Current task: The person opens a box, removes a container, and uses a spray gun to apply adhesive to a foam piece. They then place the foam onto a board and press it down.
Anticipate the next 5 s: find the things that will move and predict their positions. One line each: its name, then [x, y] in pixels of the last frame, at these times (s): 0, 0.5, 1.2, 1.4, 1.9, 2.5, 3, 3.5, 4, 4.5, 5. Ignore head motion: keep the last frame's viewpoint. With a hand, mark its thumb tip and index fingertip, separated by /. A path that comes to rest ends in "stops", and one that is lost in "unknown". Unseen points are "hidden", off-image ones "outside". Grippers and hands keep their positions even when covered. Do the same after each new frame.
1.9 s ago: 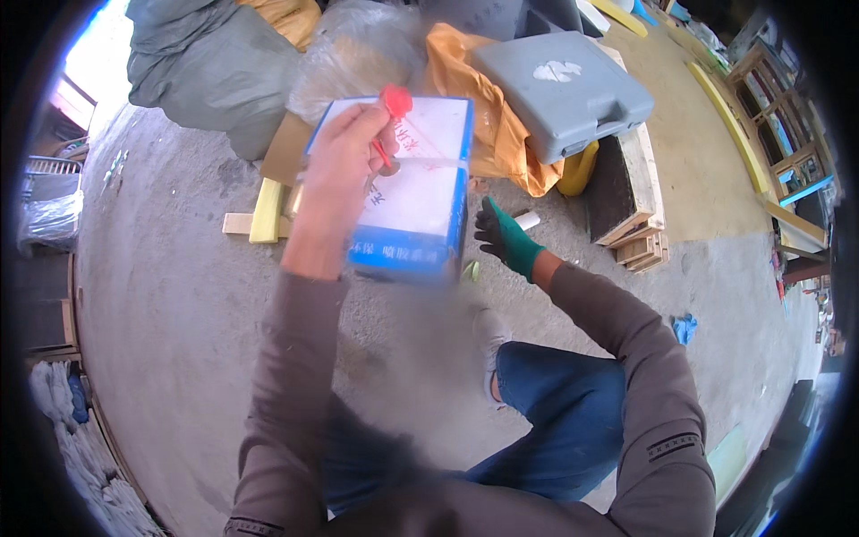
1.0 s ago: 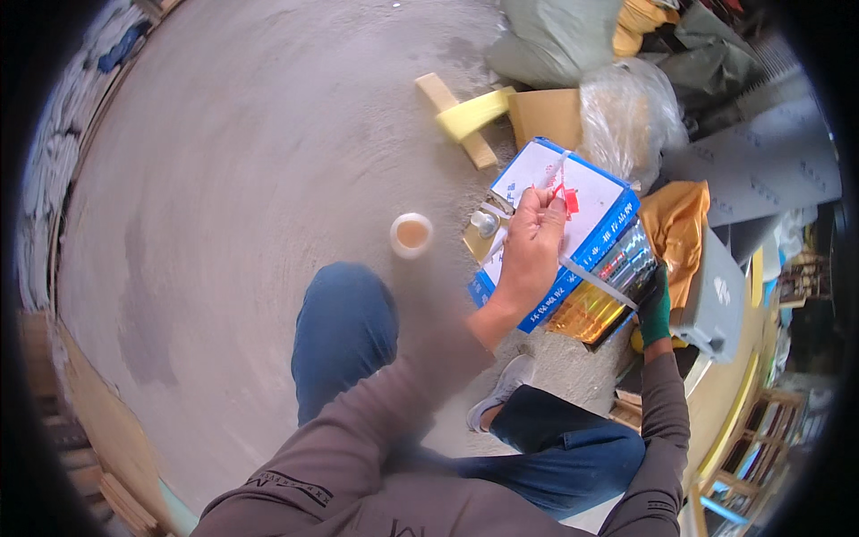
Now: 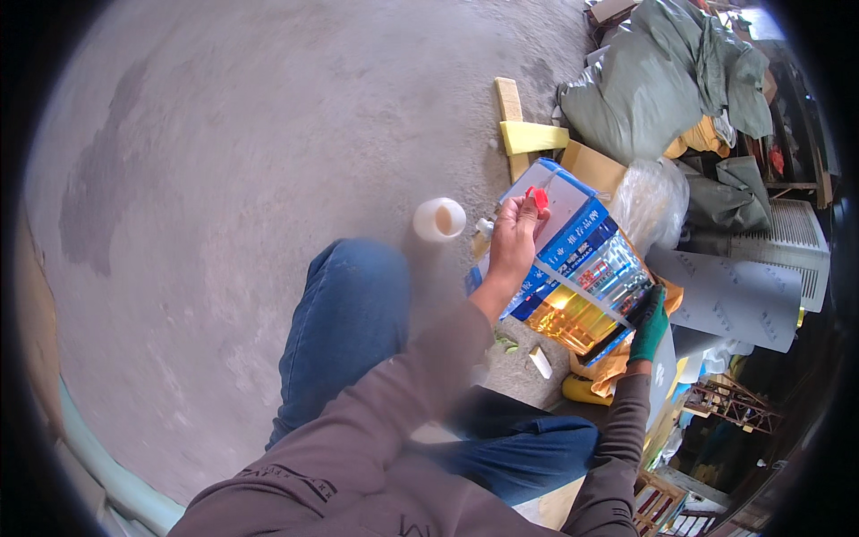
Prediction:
small red cap: [537, 197] [521, 201] [509, 200] [506, 200] [499, 200] [495, 202] [491, 200] [487, 200] [482, 204] [484, 206] [472, 203]
left hand: [530, 195]/[538, 204] [514, 198]/[523, 207] [503, 200]/[511, 204] [499, 200]/[509, 207] [492, 201]/[505, 209] [487, 205]/[502, 210] [483, 204]/[497, 209] [480, 204]/[493, 210] [476, 205]/[490, 212] [475, 208]/[490, 214] [467, 213]/[478, 219]
right hand: [658, 290]/[651, 285] [663, 281]/[658, 275] [670, 270]/[663, 272] [676, 270]/[670, 270] [686, 269]/[680, 273] [692, 270]/[689, 274] [690, 267]/[689, 273] [689, 263]/[688, 273] [687, 262]/[687, 270] [686, 262]/[685, 268] [682, 255]/[684, 257]

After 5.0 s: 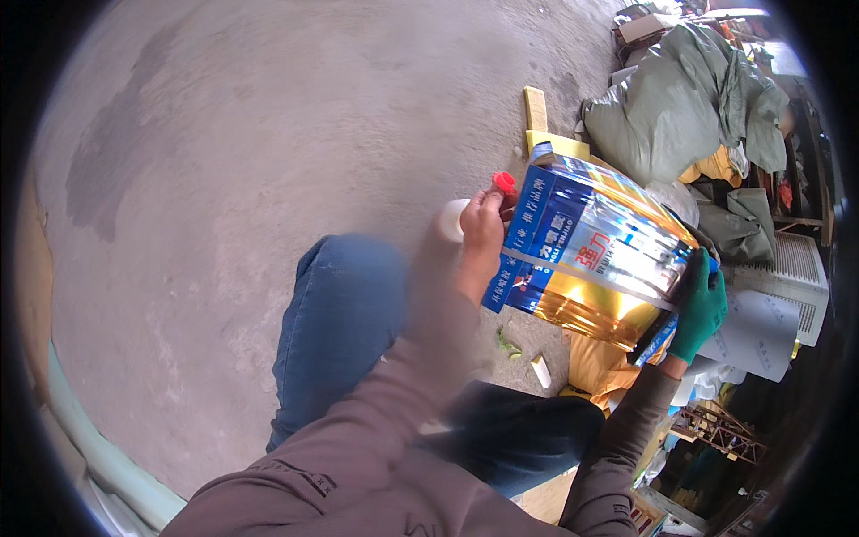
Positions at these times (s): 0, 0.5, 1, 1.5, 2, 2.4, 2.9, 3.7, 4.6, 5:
small red cap: [503, 181] [490, 178] [487, 179] [481, 183] [479, 183] [480, 183] [477, 184] [482, 183] stops
left hand: [497, 189]/[506, 198] [487, 185]/[503, 190] [478, 188]/[499, 191] [473, 192]/[499, 193] [470, 194]/[492, 194] [472, 192]/[493, 193] [476, 193]/[496, 195] [483, 192]/[502, 197] stops
right hand: [701, 254]/[702, 259] [701, 248]/[712, 232] [710, 235]/[717, 224] [724, 231]/[728, 207] [730, 238]/[728, 205] unknown

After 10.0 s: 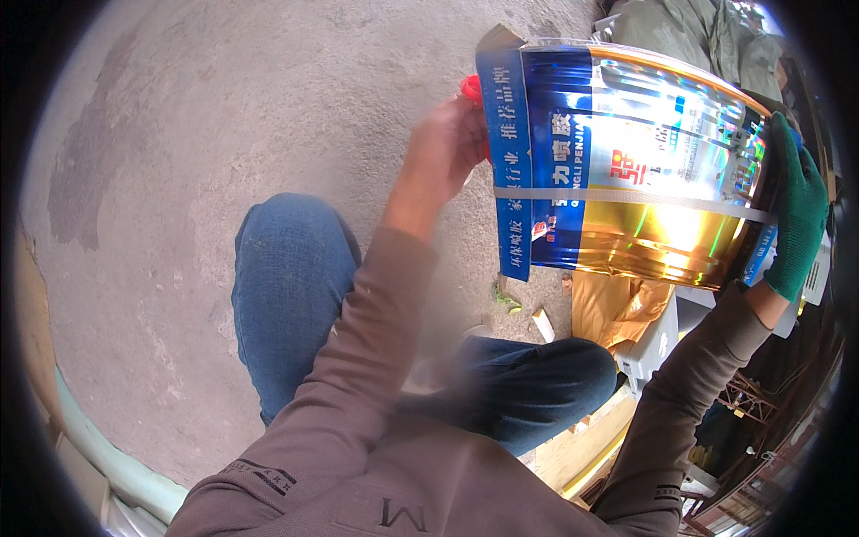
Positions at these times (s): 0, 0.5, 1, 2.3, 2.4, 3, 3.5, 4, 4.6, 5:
small red cap: [471, 87] [468, 87] [468, 89] [464, 90] [464, 90] [459, 94] stops
left hand: [472, 91]/[503, 97] [467, 92]/[500, 97] [469, 96]/[499, 99] [465, 96]/[497, 101] [468, 96]/[498, 100] [467, 100]/[496, 101] [466, 103]/[494, 103] [456, 90]/[491, 103] stops
right hand: [788, 158]/[785, 117] [785, 147]/[781, 118] [780, 154]/[777, 112] [777, 133]/[773, 105] [778, 134]/[773, 102] [782, 120]/[777, 96] [784, 119]/[778, 94] [781, 110]/[782, 85] stops

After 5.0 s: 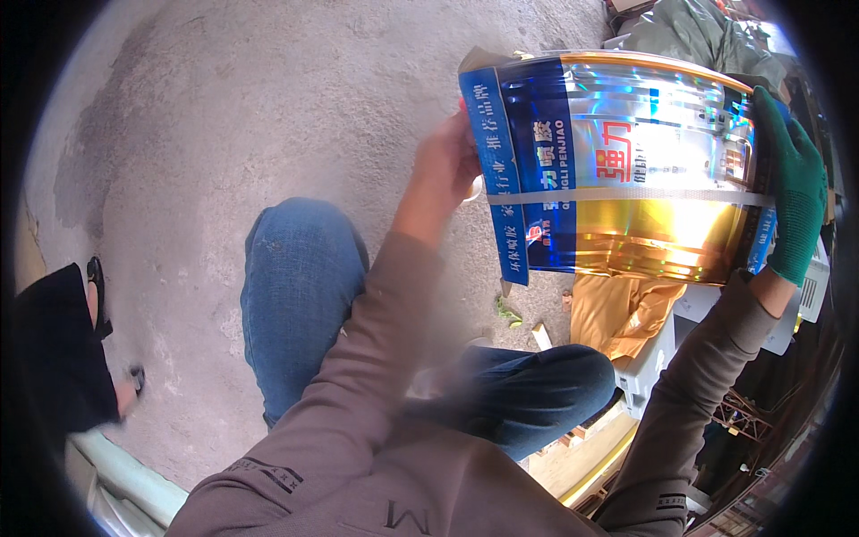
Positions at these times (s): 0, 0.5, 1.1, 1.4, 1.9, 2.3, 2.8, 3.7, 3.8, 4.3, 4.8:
left hand: [464, 98]/[497, 116] [471, 114]/[497, 117] [472, 114]/[497, 118] [470, 111]/[495, 117] [469, 113]/[495, 115] [465, 98]/[496, 112] [474, 110]/[498, 114] stops
right hand: [770, 119]/[768, 93] [772, 125]/[764, 88] [770, 121]/[765, 94] [767, 126]/[762, 86] [770, 119]/[764, 91] [762, 112]/[761, 104] [765, 131]/[761, 97] [764, 115]/[765, 106] [763, 117]/[764, 104] [764, 134]/[760, 94] [756, 114]/[761, 125]

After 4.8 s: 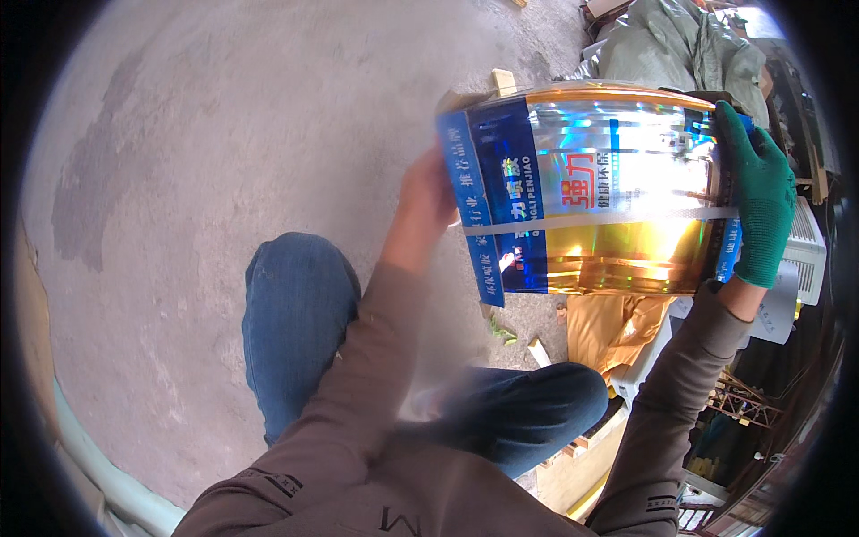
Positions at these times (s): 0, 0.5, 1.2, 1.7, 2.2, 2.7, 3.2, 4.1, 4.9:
blue and gold adhesive tin: [582, 192] [592, 184] [587, 180] [577, 176] [582, 175] [580, 177] stops
left hand: [440, 145]/[466, 144] [426, 148]/[451, 148] [431, 140]/[457, 139] [441, 130]/[466, 132] [445, 121]/[474, 138] [449, 130]/[472, 132] [443, 133]/[467, 135] [445, 130]/[471, 135] [441, 110]/[471, 121]
right hand: [723, 117]/[731, 126] [716, 132]/[732, 134] [711, 130]/[723, 137] [711, 127]/[715, 105] [725, 127]/[720, 98] [731, 140]/[719, 101] [723, 131]/[716, 96] [715, 118]/[716, 96] [706, 135]/[710, 122]

